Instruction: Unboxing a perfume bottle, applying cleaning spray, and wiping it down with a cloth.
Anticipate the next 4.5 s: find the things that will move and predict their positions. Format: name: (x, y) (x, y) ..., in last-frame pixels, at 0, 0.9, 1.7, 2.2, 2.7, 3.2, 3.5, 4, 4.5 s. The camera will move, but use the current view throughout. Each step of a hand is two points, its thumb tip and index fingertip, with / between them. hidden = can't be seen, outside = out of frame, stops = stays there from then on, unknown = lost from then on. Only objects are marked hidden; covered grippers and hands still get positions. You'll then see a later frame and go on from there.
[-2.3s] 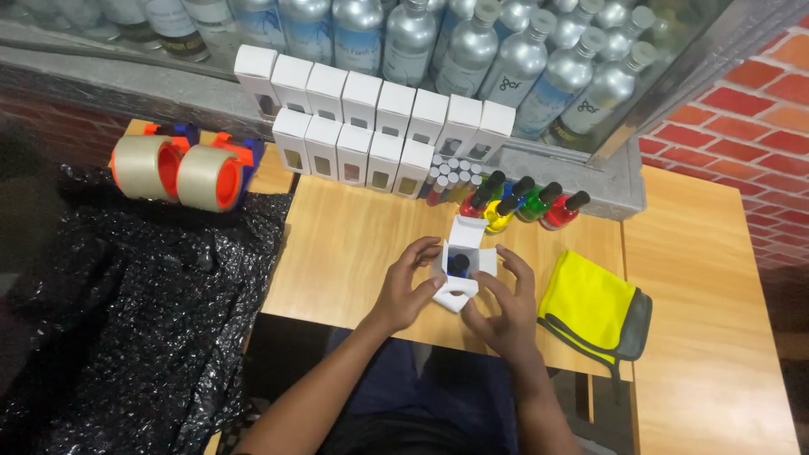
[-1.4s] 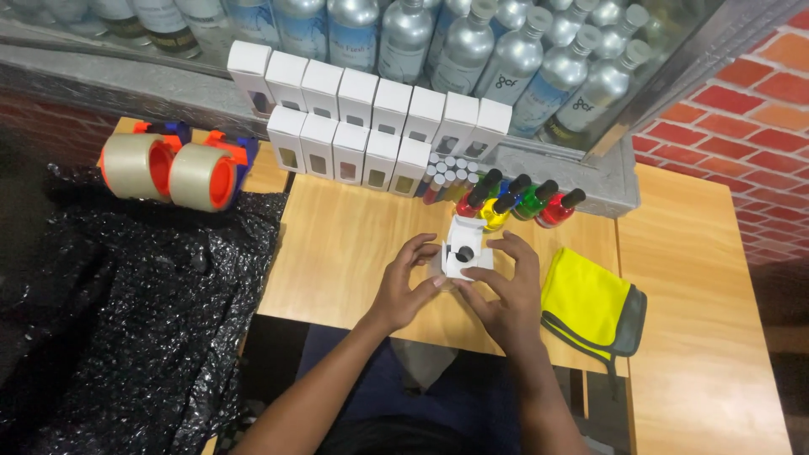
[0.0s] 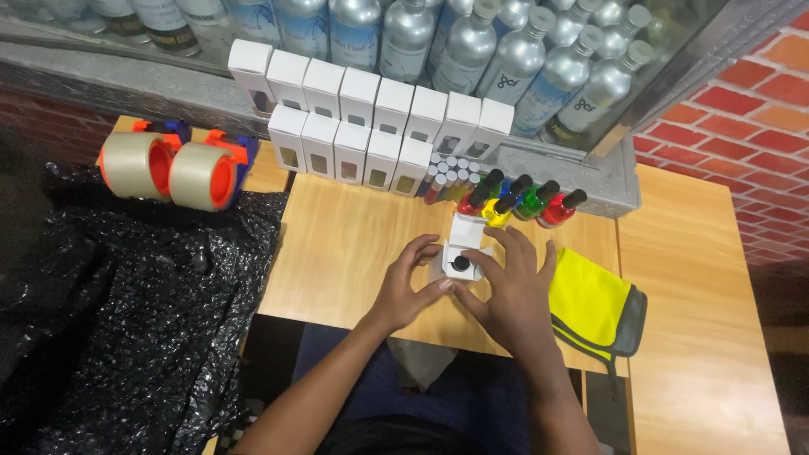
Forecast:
left hand: (453, 286)/(436, 237) (446, 280)/(437, 238) (448, 280)/(439, 239) (451, 282)/(442, 242) (448, 284)/(445, 253) (451, 288)/(452, 252) (454, 290)/(456, 256) (457, 295)/(467, 268) (461, 301)/(463, 270)
right hand: (452, 283)/(465, 256) (446, 282)/(467, 253) (449, 287)/(463, 249) (447, 286)/(455, 252) (481, 274)/(510, 262) (457, 291)/(481, 258) (449, 295)/(470, 263) (446, 300)/(475, 265) (493, 280)/(475, 236)

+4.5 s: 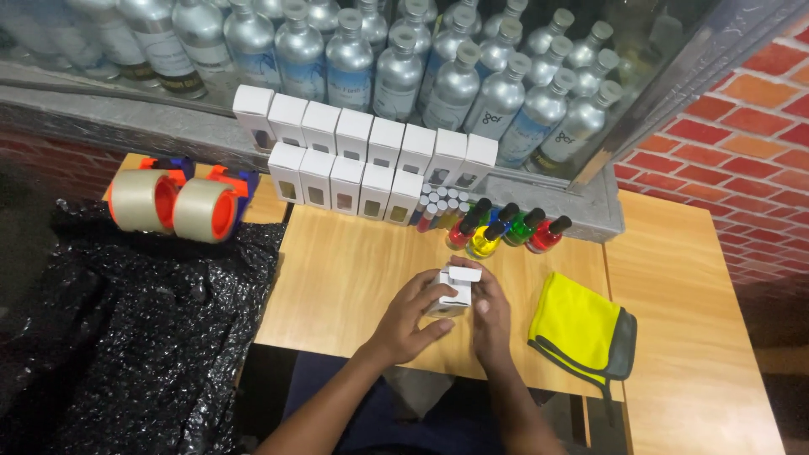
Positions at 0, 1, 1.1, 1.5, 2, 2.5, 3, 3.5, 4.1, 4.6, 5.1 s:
left hand: (454, 324)/(456, 294) (449, 316)/(450, 281) (449, 316)/(449, 281) (452, 319)/(441, 274) (447, 309)/(436, 269) (446, 313)/(450, 289) (450, 313)/(451, 294) (526, 305)/(507, 250) (521, 311)/(503, 263) (482, 266)/(482, 227) (443, 292)/(452, 264)
right hand: (484, 303)/(467, 260) (465, 293)/(455, 282) (467, 293)/(457, 281) (464, 292)/(460, 281) (469, 297)/(459, 286) (464, 302)/(459, 290) (448, 310)/(454, 296) (449, 307)/(458, 293) (446, 307)/(454, 287) (445, 303)/(451, 280) (440, 305)/(450, 279)

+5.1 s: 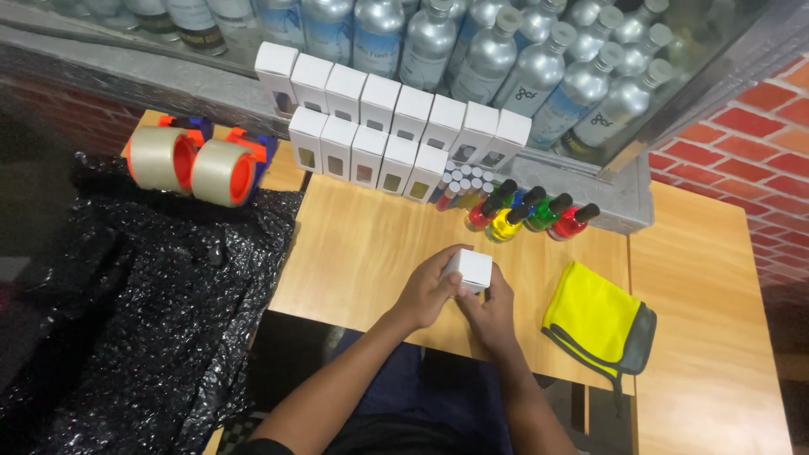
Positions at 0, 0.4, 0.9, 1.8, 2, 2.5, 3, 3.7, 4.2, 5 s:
left hand: (462, 274)/(472, 246) (467, 277)/(469, 244) (467, 276)/(469, 244) (470, 273)/(471, 243) (466, 271)/(463, 239) stops
right hand: (456, 287)/(468, 261) (457, 285)/(467, 261) (457, 286)/(466, 263) (481, 279)/(495, 246) (472, 280)/(502, 241) (469, 276)/(486, 240) stops

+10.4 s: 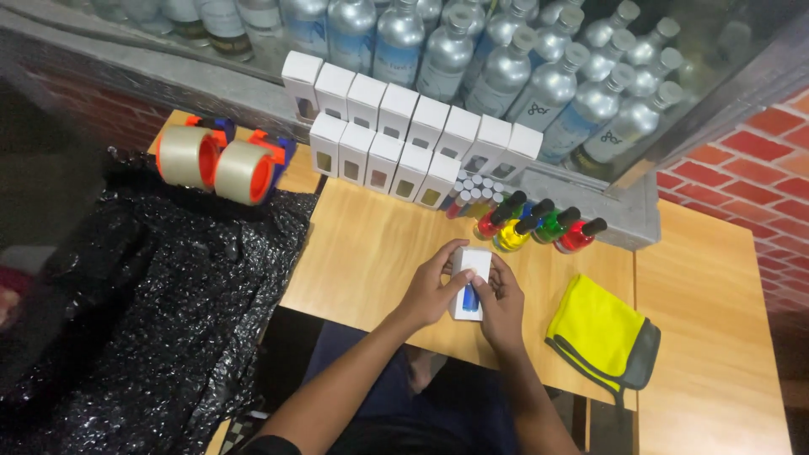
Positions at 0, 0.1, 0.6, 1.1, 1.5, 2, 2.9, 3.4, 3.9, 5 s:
black bubble wrap sheet: (177, 297) (177, 297) (177, 297) (177, 297) (177, 297) (177, 297) (174, 304) (170, 304) (196, 307) (177, 317)
right hand: (477, 276)/(488, 251) (476, 276)/(489, 249) (475, 277)/(489, 251) (476, 277)/(489, 251) (478, 278)/(491, 251) (489, 276)/(500, 250) (240, 319)/(244, 281) (246, 293)/(251, 280) (291, 238)/(298, 221) (220, 321)/(209, 306)

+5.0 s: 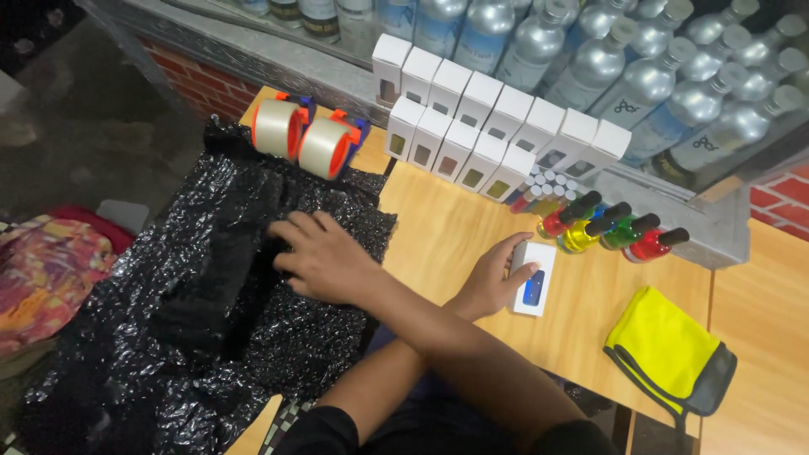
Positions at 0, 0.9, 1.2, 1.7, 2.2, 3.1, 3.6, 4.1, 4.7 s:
white window box with blue perfume bottle: (532, 278) (532, 278) (532, 271) (533, 272) (533, 272) (533, 272) (533, 272) (529, 262) (514, 256)
black bubble wrap sheet: (259, 272) (253, 274) (263, 269) (263, 269) (259, 277) (227, 280) (223, 273) stops
left hand: (538, 269)/(532, 237) (540, 271)/(533, 236) (534, 261)/(525, 228) (464, 257)/(458, 230) (270, 223)/(235, 187) (264, 230)/(223, 200) (447, 254)/(446, 222) (528, 286)/(511, 237) (527, 291)/(515, 240)
right hand: (292, 282)/(284, 267) (281, 262)/(267, 226) (343, 238)/(333, 207) (511, 203)/(511, 192) (357, 289)/(353, 260) (358, 277)/(350, 255) (468, 251)/(464, 226) (526, 271)/(540, 253) (573, 260)/(587, 244)

